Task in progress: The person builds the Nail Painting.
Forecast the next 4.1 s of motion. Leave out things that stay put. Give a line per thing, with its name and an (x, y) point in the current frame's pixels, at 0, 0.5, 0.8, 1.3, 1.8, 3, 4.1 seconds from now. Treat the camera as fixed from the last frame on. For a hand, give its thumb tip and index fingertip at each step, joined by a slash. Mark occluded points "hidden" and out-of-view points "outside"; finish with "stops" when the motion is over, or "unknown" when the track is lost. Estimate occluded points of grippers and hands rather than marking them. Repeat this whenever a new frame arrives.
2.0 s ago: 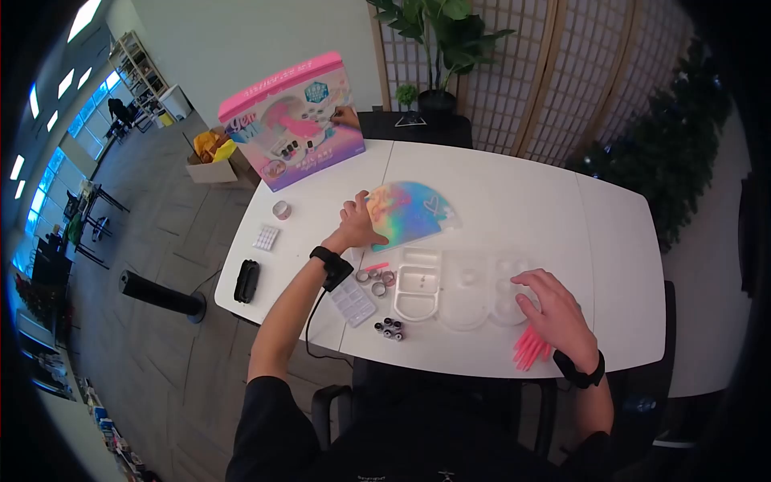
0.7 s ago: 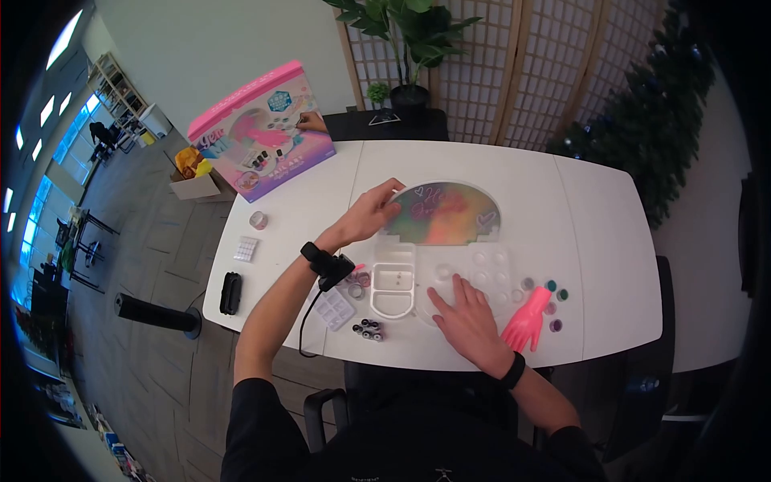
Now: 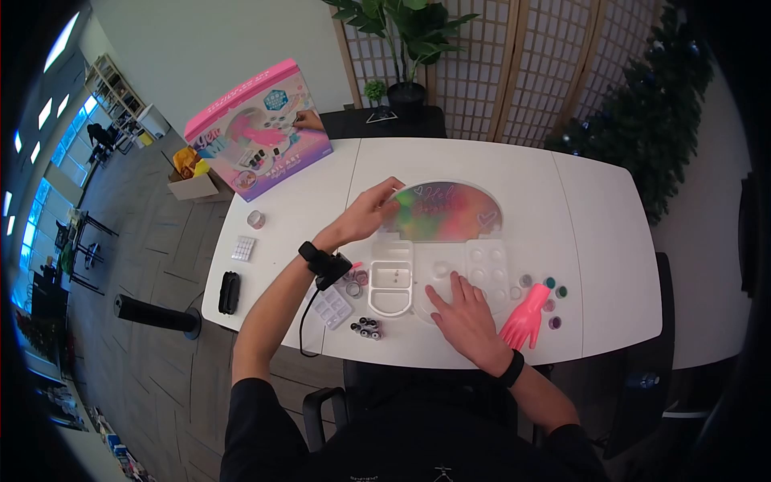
holographic semicircular panel: (443, 212) (444, 218) (447, 223) (450, 230) (450, 231) (440, 227) (440, 227)
left hand: (398, 206)/(405, 197) (397, 215)/(423, 185) (392, 222)/(430, 193) (470, 197)/(466, 202) (476, 204)/(459, 217) (357, 262)/(351, 257) (378, 257)/(386, 251)

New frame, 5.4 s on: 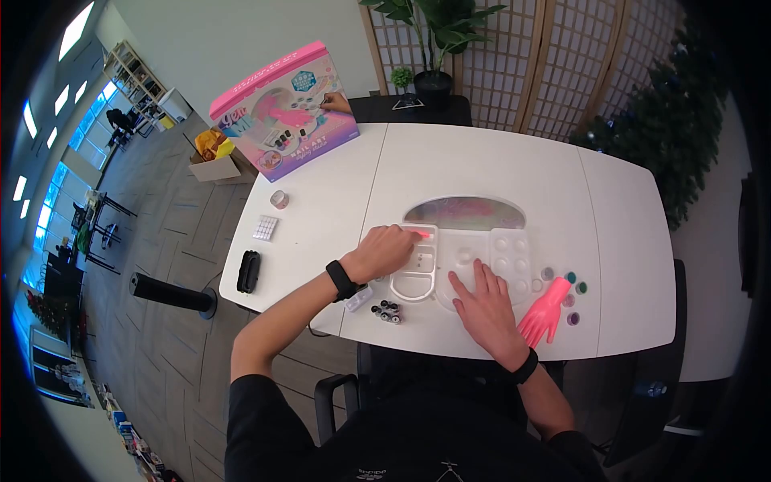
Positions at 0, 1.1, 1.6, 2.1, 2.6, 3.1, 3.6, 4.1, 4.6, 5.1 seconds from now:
clear compartment box of nails: (359, 299) (348, 286) (341, 254) (416, 218) (416, 227) stops
left hand: (403, 245)/(417, 237) (355, 311)/(330, 258) (350, 283)/(328, 234) (390, 234)/(404, 220) (399, 223)/(403, 208) (398, 215)/(393, 206) (401, 219)/(396, 210) (400, 220)/(393, 209) (364, 258)/(368, 250) (370, 284)/(369, 278)

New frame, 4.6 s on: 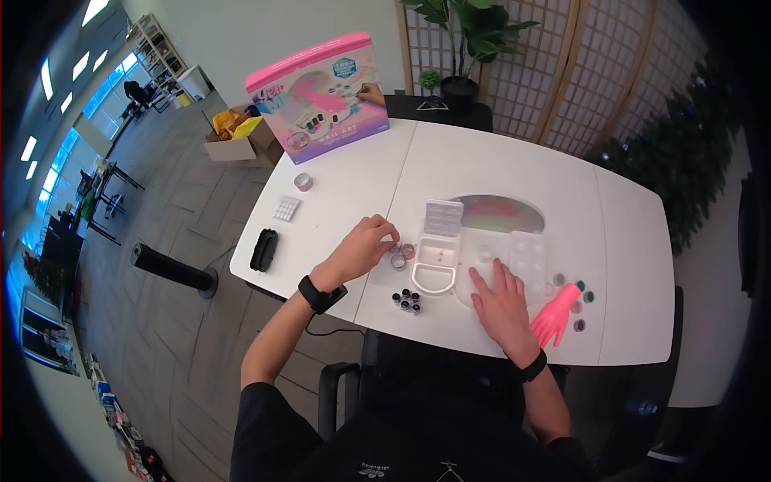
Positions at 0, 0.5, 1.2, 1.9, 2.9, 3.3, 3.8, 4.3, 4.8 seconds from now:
blue nail sticker roll: (399, 261) (393, 263) (454, 329) (462, 333) (470, 335) (463, 336) (461, 330) (470, 322) (473, 324)
left hand: (390, 246)/(394, 239) (392, 273)/(391, 266) (441, 347)/(447, 335) (459, 347)/(463, 340) (468, 349)/(461, 349) (459, 342)/(462, 338) (451, 332)/(461, 333) (459, 344)/(472, 325) (466, 344)/(475, 327)
right hand: (474, 297)/(474, 270) (475, 297)/(475, 270) (454, 348)/(457, 336) (463, 351)/(470, 341) (482, 342)/(475, 339) (477, 348)/(467, 333) (467, 342)/(464, 330) (468, 333)/(472, 323) (468, 332)/(475, 330)

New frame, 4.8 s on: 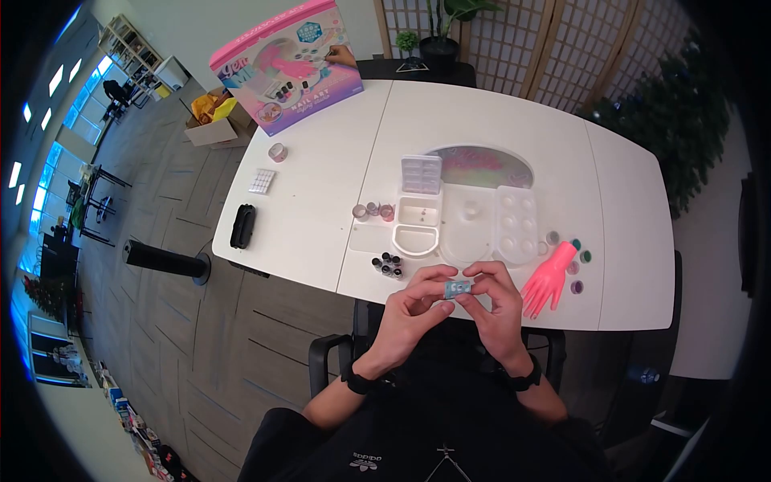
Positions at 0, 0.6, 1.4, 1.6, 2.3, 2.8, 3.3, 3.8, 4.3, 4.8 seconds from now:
blue nail sticker roll: (458, 288) (455, 288) (451, 283) (455, 287) (444, 285) (444, 288) (447, 282) (441, 276) (417, 213) (415, 215)
left hand: (451, 310)/(459, 291) (449, 300)/(455, 291) (444, 294)/(450, 293) (451, 304)/(454, 298) (437, 289)/(440, 296) (434, 289)/(442, 293) (434, 291)/(445, 283) (430, 285)/(437, 267) (408, 216)/(407, 206) (403, 216)/(401, 214)
right hand: (453, 297)/(461, 294) (451, 298)/(457, 293) (452, 292)/(462, 285) (456, 291)/(463, 289) (449, 306)/(452, 294) (448, 300)/(451, 290) (453, 291)/(456, 284) (447, 285)/(450, 277) (441, 277)/(450, 247) (441, 286)/(448, 253)

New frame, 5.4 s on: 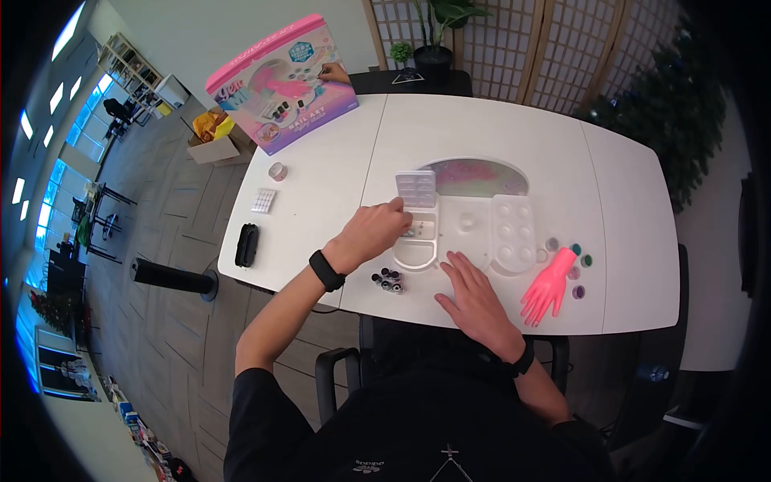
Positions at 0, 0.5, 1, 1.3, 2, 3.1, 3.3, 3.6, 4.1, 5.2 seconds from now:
pink nail sticker roll: (383, 229) (383, 229) (383, 229) (383, 229) (383, 229) (381, 227) (399, 251) (433, 287) (438, 299) (449, 311)
left hand: (402, 227)/(399, 226) (356, 218)/(360, 215) (395, 224)/(400, 222) (393, 226)/(397, 227) (373, 234)/(376, 230) (383, 235)/(380, 230) (394, 259)/(391, 253) (422, 294)/(421, 286) (426, 308)/(427, 298) (432, 323)/(438, 309)

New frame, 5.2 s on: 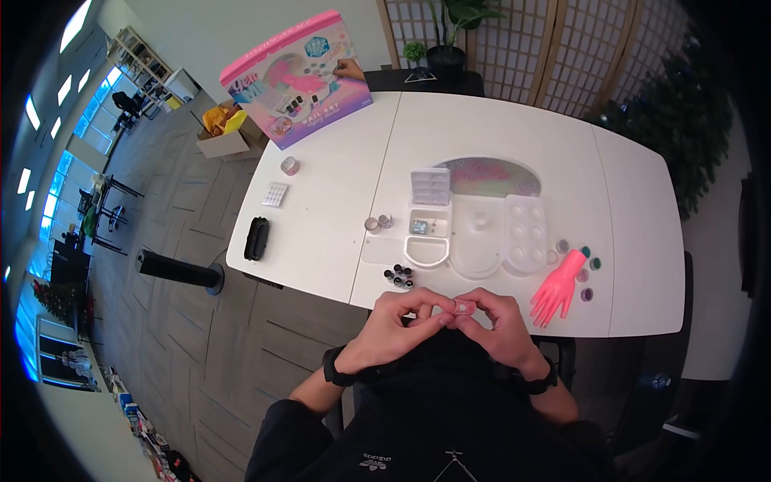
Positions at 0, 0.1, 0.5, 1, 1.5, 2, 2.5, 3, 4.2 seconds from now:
pink nail sticker roll: (464, 307) (465, 308) (464, 309) (462, 305) (450, 304) (455, 304) (449, 296) (455, 299) (460, 299)
left hand: (446, 319)/(452, 306) (445, 323)/(456, 304) (450, 330)/(464, 307) (452, 318)/(452, 307) (445, 300)/(443, 302) (451, 314)/(449, 298) (440, 297)/(438, 302) (447, 308)/(444, 305) (443, 318)/(445, 299)
right hand: (453, 319)/(449, 306) (457, 318)/(449, 312) (466, 304)/(451, 316) (475, 298)/(450, 293) (459, 310)/(449, 292) (464, 301)/(460, 293) (448, 322)/(452, 289) (453, 308)/(455, 289) (462, 301)/(449, 296)

